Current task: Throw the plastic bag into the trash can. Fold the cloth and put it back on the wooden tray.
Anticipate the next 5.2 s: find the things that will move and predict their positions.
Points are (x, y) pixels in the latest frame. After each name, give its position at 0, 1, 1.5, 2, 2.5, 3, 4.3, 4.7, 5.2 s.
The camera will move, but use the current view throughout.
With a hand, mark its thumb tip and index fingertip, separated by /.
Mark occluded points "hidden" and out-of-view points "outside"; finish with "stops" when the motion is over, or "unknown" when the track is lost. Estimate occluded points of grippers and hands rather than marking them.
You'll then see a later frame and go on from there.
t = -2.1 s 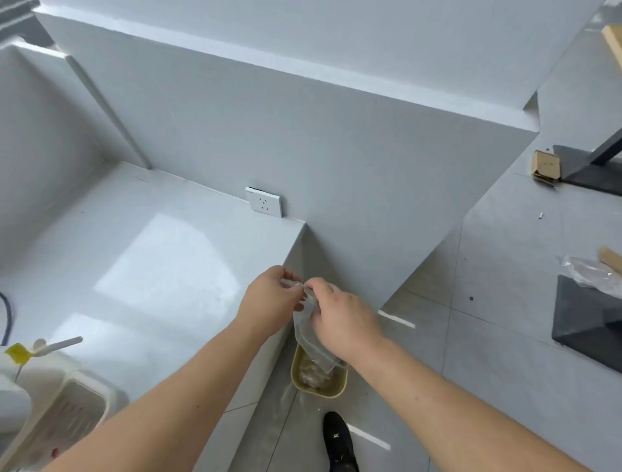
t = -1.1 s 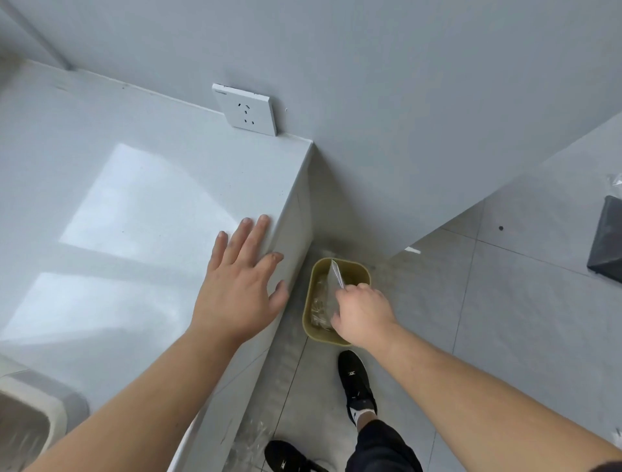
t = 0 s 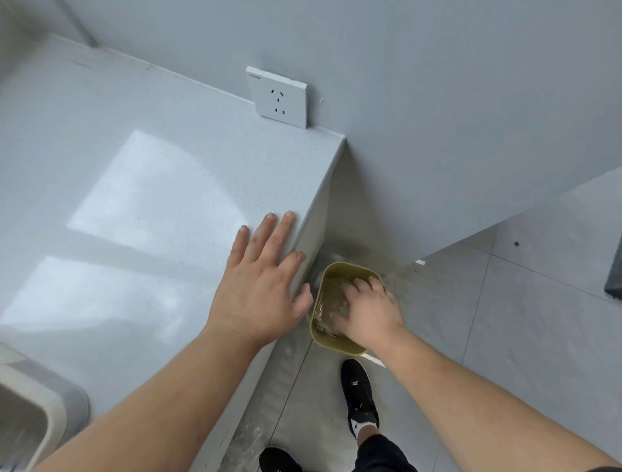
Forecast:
clear plastic bag: (333, 307) (339, 369) (339, 369) hidden hidden hidden hidden hidden hidden
left hand: (305, 286)/(295, 260) (276, 288)/(224, 186) unknown
right hand: (331, 314)/(346, 288) (299, 281)/(323, 194) outside unknown

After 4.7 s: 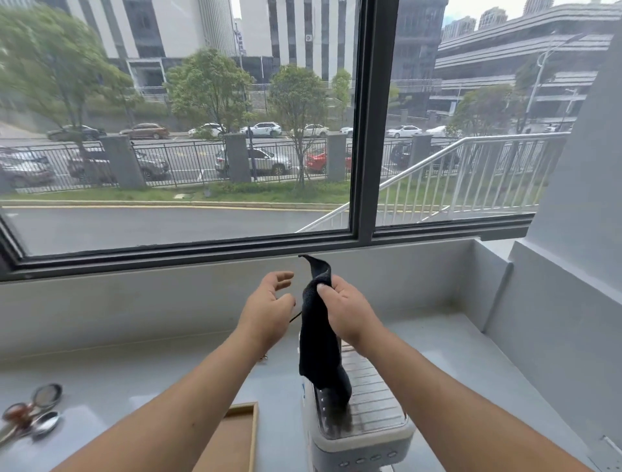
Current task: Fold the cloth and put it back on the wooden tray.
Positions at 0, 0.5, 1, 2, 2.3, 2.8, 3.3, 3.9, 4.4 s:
dark blue cloth: (320, 336) (268, 322) (238, 315) (230, 338) (220, 329) (220, 320) (218, 316) (218, 338) (222, 340)
left hand: (291, 299)/(295, 275) (218, 309)/(236, 335) (155, 314)/(172, 318) (124, 306)/(129, 292) (140, 300)/(140, 279) (131, 299)/(137, 284) (125, 290)/(123, 294) (151, 304)/(148, 310) (173, 299)/(165, 306)
right hand: (320, 288)/(310, 297) (273, 267)/(256, 271) (225, 259)/(197, 270) (227, 327)/(223, 298) (226, 310)/(217, 297) (245, 295)/(243, 279) (242, 286)/(245, 289) (201, 297)/(207, 300) (156, 315)/(177, 303)

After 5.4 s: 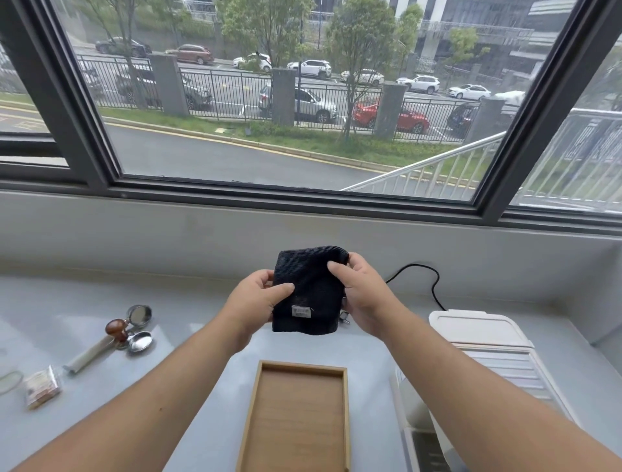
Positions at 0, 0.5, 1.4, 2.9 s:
dark blue cloth: (309, 290) (307, 323) (299, 400) (298, 418)
left hand: (288, 288)/(289, 282) (293, 319)/(287, 312) (287, 393)/(281, 383) (292, 421)/(286, 386)
right hand: (330, 266)/(327, 260) (325, 326)/(324, 320) (314, 400)/(317, 390) (310, 426)/(310, 393)

